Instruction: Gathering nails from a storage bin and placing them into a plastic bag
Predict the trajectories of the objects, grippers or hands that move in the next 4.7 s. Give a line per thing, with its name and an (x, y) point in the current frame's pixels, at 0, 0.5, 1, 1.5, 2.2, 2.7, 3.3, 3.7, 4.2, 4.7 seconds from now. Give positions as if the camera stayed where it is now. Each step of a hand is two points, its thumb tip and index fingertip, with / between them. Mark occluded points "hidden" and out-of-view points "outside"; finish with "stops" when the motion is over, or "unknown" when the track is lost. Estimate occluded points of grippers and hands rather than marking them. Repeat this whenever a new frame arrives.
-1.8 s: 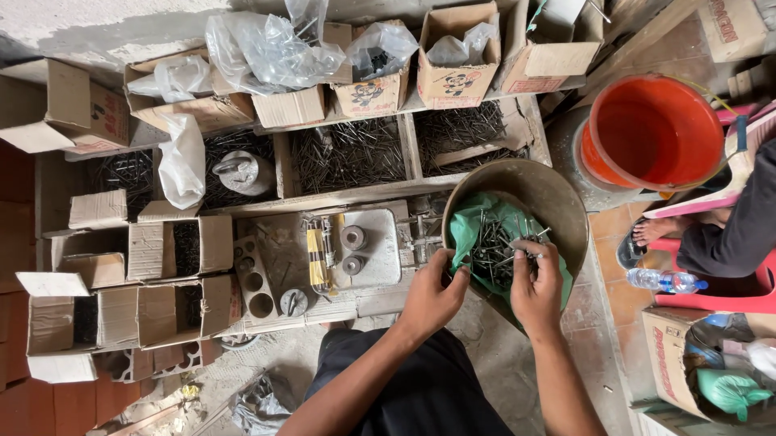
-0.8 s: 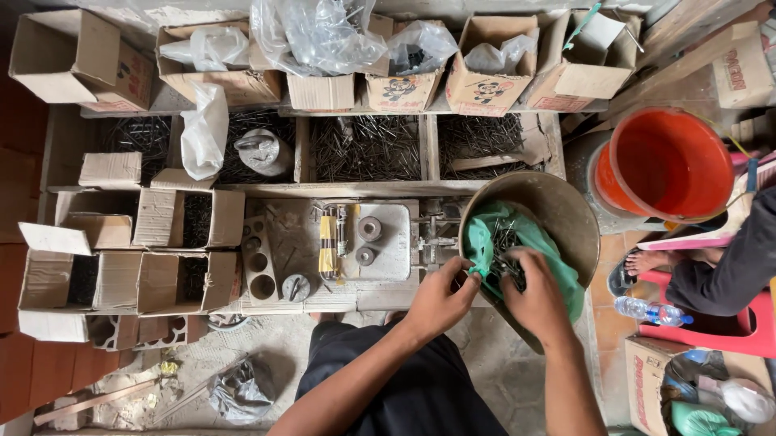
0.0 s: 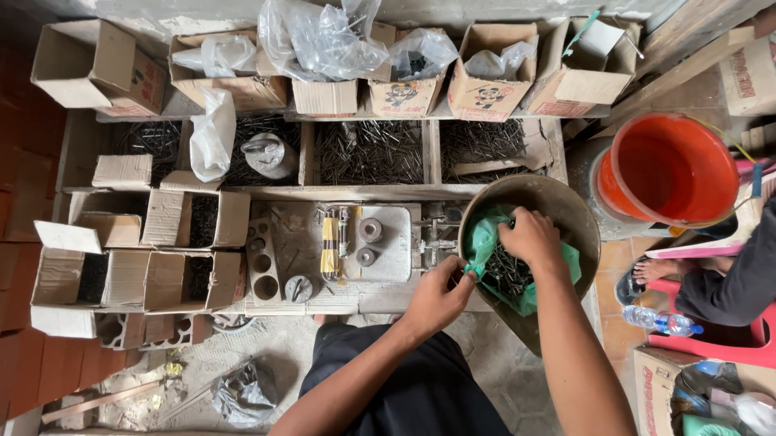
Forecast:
small metal scale weight: (366, 256) (366, 256) (366, 256) (366, 256) (367, 272) (269, 277) (254, 271) (250, 271) (255, 264) (256, 268)
left hand: (471, 276)/(471, 275) (468, 275)/(468, 275) (469, 282)/(473, 276) (323, 295)/(321, 284) (334, 278)/(335, 273) (328, 279)/(334, 278) (319, 292)/(326, 291) (300, 339)/(309, 335) (324, 296)/(331, 294) (334, 287)/(342, 284)
right hand: (500, 223)/(513, 218) (517, 228)/(520, 224) (523, 249)/(528, 236) (384, 309)/(394, 290) (362, 286)/(375, 265) (268, 291)/(284, 271) (253, 286)/(259, 269) (250, 284)/(252, 267) (257, 277)/(261, 261) (262, 251)/(259, 238)

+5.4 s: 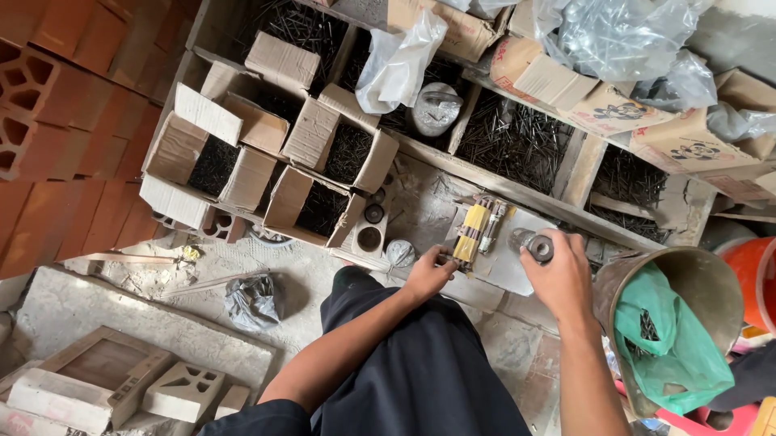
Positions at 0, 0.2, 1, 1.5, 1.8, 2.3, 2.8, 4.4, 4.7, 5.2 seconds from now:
green plastic bag of nails: (664, 339) (664, 339) (664, 339) (664, 339) (664, 339) (675, 325) (684, 317) hidden (634, 329) (538, 256)
larger metal scale weight: (532, 246) (513, 249) (370, 237) stops
left hand: (459, 264)/(453, 255) (456, 261)/(450, 253) (412, 270)/(409, 273) (427, 292)/(422, 291) (533, 314)/(525, 313) (681, 327)/(662, 326) (707, 390)/(705, 379) (551, 298)/(546, 297) (507, 283)/(510, 277) (493, 255)/(493, 230)
right hand: (521, 255)/(541, 238) (503, 264)/(517, 241) (370, 253)/(371, 232) (381, 249)/(387, 227) (653, 344)/(660, 346) (711, 391)/(698, 395) (673, 342)/(667, 342) unknown

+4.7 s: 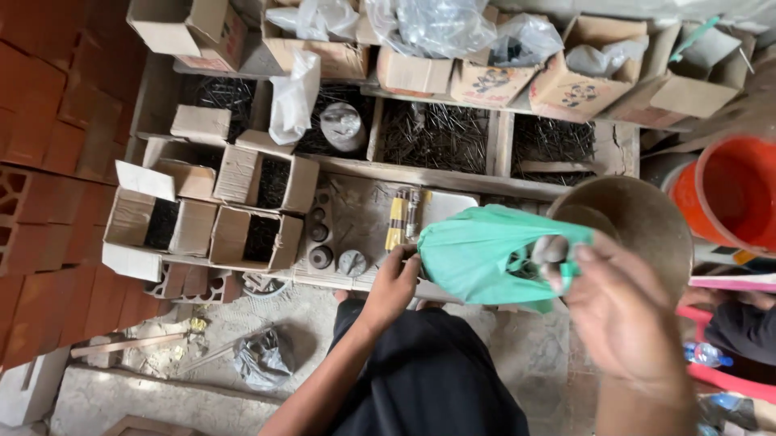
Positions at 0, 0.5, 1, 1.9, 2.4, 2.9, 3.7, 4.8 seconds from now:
green plastic bag of nails: (497, 254) (445, 225) (444, 220) (456, 235) (461, 223) (460, 227) (448, 228) (441, 226)
left hand: (418, 256)/(423, 251) (407, 236)/(407, 214) (462, 264)/(454, 258) (414, 225)/(420, 236) (432, 199)/(432, 215) (417, 213)/(413, 226) (392, 203)/(394, 208) (425, 240)/(417, 227)
right hand: (590, 258)/(563, 261) (477, 215)/(462, 206) (477, 233)/(465, 223) (522, 233)/(507, 239) (522, 233)/(503, 239) (489, 258)/(535, 242) (494, 210)/(502, 199) (457, 234)/(460, 229)

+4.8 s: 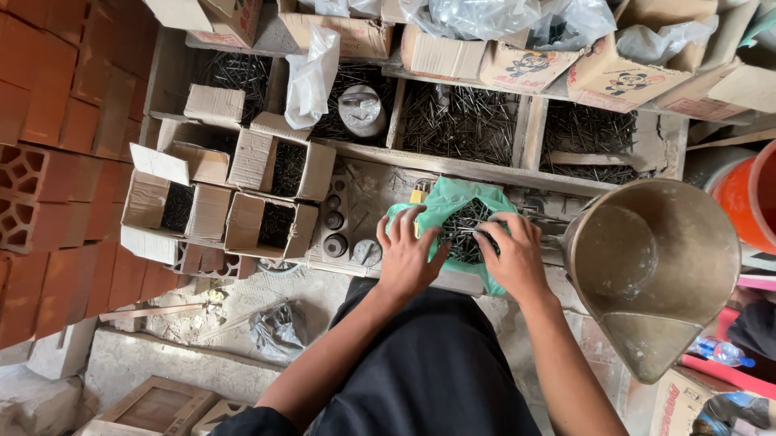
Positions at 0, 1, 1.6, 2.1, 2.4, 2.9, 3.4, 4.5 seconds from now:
left hand: (446, 243)/(438, 230) (456, 195)/(445, 176) (448, 244)/(443, 228) (432, 229)/(427, 211) (429, 212)/(435, 204) (428, 202)/(435, 197) (423, 216)/(427, 198) (442, 232)/(442, 224)
right hand: (479, 238)/(483, 232) (463, 254)/(478, 240) (478, 240)/(483, 228) (479, 236)/(509, 210) (514, 213)/(513, 212) (524, 210)/(518, 212) (508, 230)/(517, 213) (485, 243)/(492, 239)

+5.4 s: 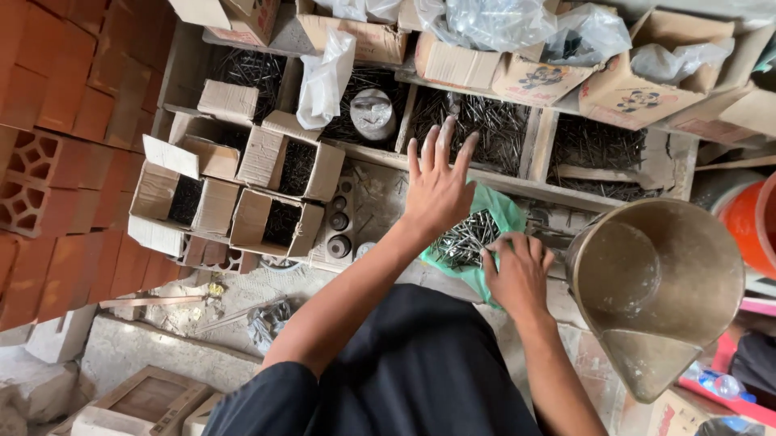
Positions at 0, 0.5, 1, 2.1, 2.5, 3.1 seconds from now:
left hand: (472, 190)/(476, 152) (452, 242)/(447, 235) (448, 242)/(441, 235) (440, 243)/(433, 235) (466, 185)/(465, 167) (454, 239)/(451, 235)
right hand: (484, 257)/(493, 252) (491, 237)/(505, 232) (491, 245)/(502, 244) (530, 201)/(539, 196) (475, 258)/(484, 251) (497, 237)/(505, 232)

